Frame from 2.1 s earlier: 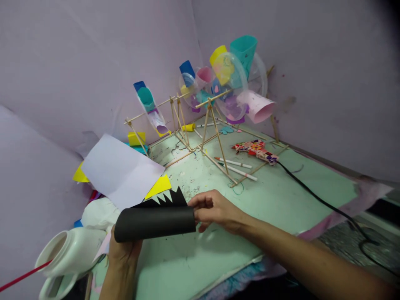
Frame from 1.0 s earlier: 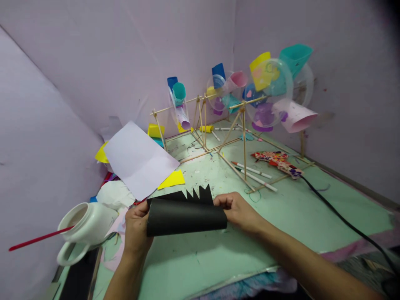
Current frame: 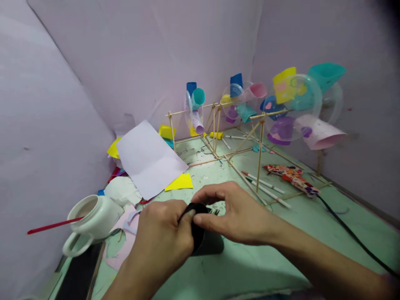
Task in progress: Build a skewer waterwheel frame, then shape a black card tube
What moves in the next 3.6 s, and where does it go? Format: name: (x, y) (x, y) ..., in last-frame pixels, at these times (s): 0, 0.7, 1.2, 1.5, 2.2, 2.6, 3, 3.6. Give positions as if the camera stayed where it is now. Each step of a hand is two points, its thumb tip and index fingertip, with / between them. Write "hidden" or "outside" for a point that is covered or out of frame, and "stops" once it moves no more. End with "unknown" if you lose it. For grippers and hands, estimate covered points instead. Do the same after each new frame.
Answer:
black card tube with zigzag edge: (201, 232) (209, 229) (210, 231) (208, 231) (183, 212) (191, 218) (189, 222) (187, 201)
left hand: (191, 212)/(181, 235) (202, 210)/(196, 226) (199, 207)/(195, 223) (196, 206)/(189, 222) (159, 204)/(157, 197) (166, 205)/(166, 204) (166, 209)/(168, 206) (168, 199)/(166, 193)
right hand: (196, 220)/(189, 210) (218, 209)/(203, 210) (215, 211)/(206, 214) (211, 207)/(201, 210) (226, 237)/(202, 187) (215, 232)/(204, 206) (216, 229)/(203, 207) (221, 202)/(212, 184)

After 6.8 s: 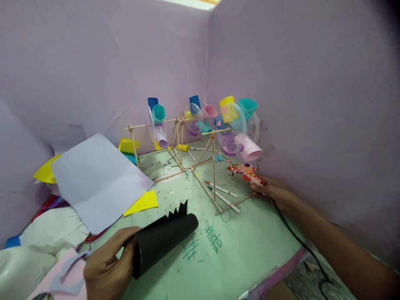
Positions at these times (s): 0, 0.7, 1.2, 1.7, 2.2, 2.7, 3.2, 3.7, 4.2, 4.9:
black card tube with zigzag edge: (164, 239) (165, 239) (165, 239) (161, 237) (145, 232) (138, 228) (149, 238) (148, 237) (147, 247) (147, 246)
floral patterned hot glue gun: (247, 173) (286, 203) (273, 184) (248, 220) (184, 201) (187, 200) (182, 212) (172, 226) (165, 229) (163, 225)
left hand: (132, 240)/(138, 233) (134, 239)/(138, 233) (134, 241)/(138, 233) (131, 237)/(140, 235) (115, 231)/(123, 230) (112, 238)/(121, 230) (125, 242)/(137, 232) (128, 236)/(136, 229) (128, 240)/(140, 234) (128, 239)/(141, 233)
right hand: (249, 184)/(250, 183) (277, 222)/(278, 218) (265, 200)/(269, 199) (257, 254)/(240, 233) (189, 215)/(180, 216) (188, 217)/(180, 215) (184, 229)/(177, 226) (178, 240)/(163, 229) (178, 236)/(163, 235) (172, 237)/(159, 231)

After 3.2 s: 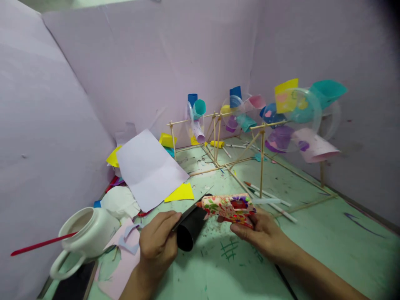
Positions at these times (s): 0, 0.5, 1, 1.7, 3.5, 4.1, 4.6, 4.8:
black card tube with zigzag edge: (192, 225) (191, 224) (191, 232) (190, 232) (200, 223) (201, 238) (198, 243) (197, 240)
floral patterned hot glue gun: (228, 208) (216, 218) (214, 218) (214, 212) hidden (292, 186) stops
left hand: (172, 223)/(182, 217) (174, 218)/(181, 214) (174, 222)/(185, 219) (174, 221)/(185, 219) (176, 221)/(179, 218) (175, 228)/(182, 230) (179, 230)/(186, 232) (181, 230)/(186, 231)
right hand: (229, 226)/(219, 221) (221, 234)/(205, 220) (222, 230)/(206, 225) (215, 230)/(202, 221) unknown

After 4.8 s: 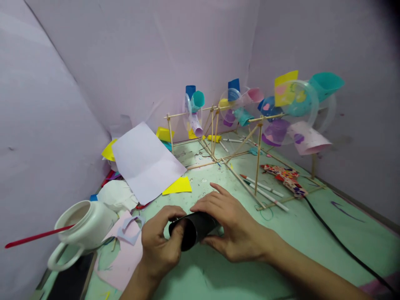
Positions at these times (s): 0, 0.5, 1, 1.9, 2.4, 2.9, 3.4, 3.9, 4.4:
black card tube with zigzag edge: (195, 229) (198, 218) (201, 228) (208, 220) (204, 206) (197, 195) (196, 197) stops
left hand: (180, 220)/(185, 220) (172, 221)/(178, 209) (188, 232)/(187, 202) (201, 235)/(206, 206) (190, 230)/(185, 196) (175, 200)/(172, 191) (178, 203)/(176, 195) (180, 204)/(178, 195) (177, 202)/(175, 193)
right hand: (205, 240)/(193, 215) (205, 237)/(198, 205) (208, 238)/(202, 208) (227, 201)/(222, 194) (229, 185)/(231, 185) (225, 187)/(230, 187) (224, 189)/(226, 186) (224, 189)/(226, 188) (221, 187)/(225, 187)

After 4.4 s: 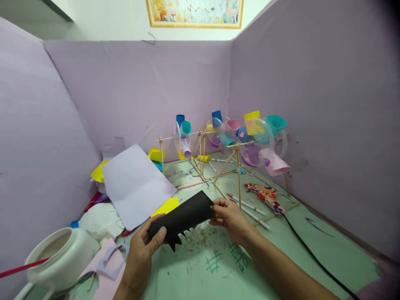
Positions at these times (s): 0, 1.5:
black card tube with zigzag edge: (182, 218) (167, 213)
left hand: (165, 224)/(164, 215) (147, 220)/(149, 213)
right hand: (207, 207)/(212, 207) (307, 195)/(290, 191)

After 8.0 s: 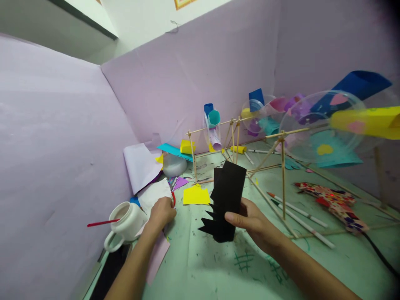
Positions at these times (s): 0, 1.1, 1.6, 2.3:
black card tube with zigzag edge: (226, 202) (231, 197) (228, 202) (236, 191)
scissors with red and yellow handles: (173, 194) (156, 190) (206, 232) (190, 234)
left hand: (174, 209)/(174, 207) (143, 184)/(139, 190) (189, 216)/(183, 236) (200, 219)/(202, 222)
right hand: (225, 215)/(216, 200) (228, 210)/(218, 197) (233, 209)/(216, 198) (233, 194)/(225, 189)

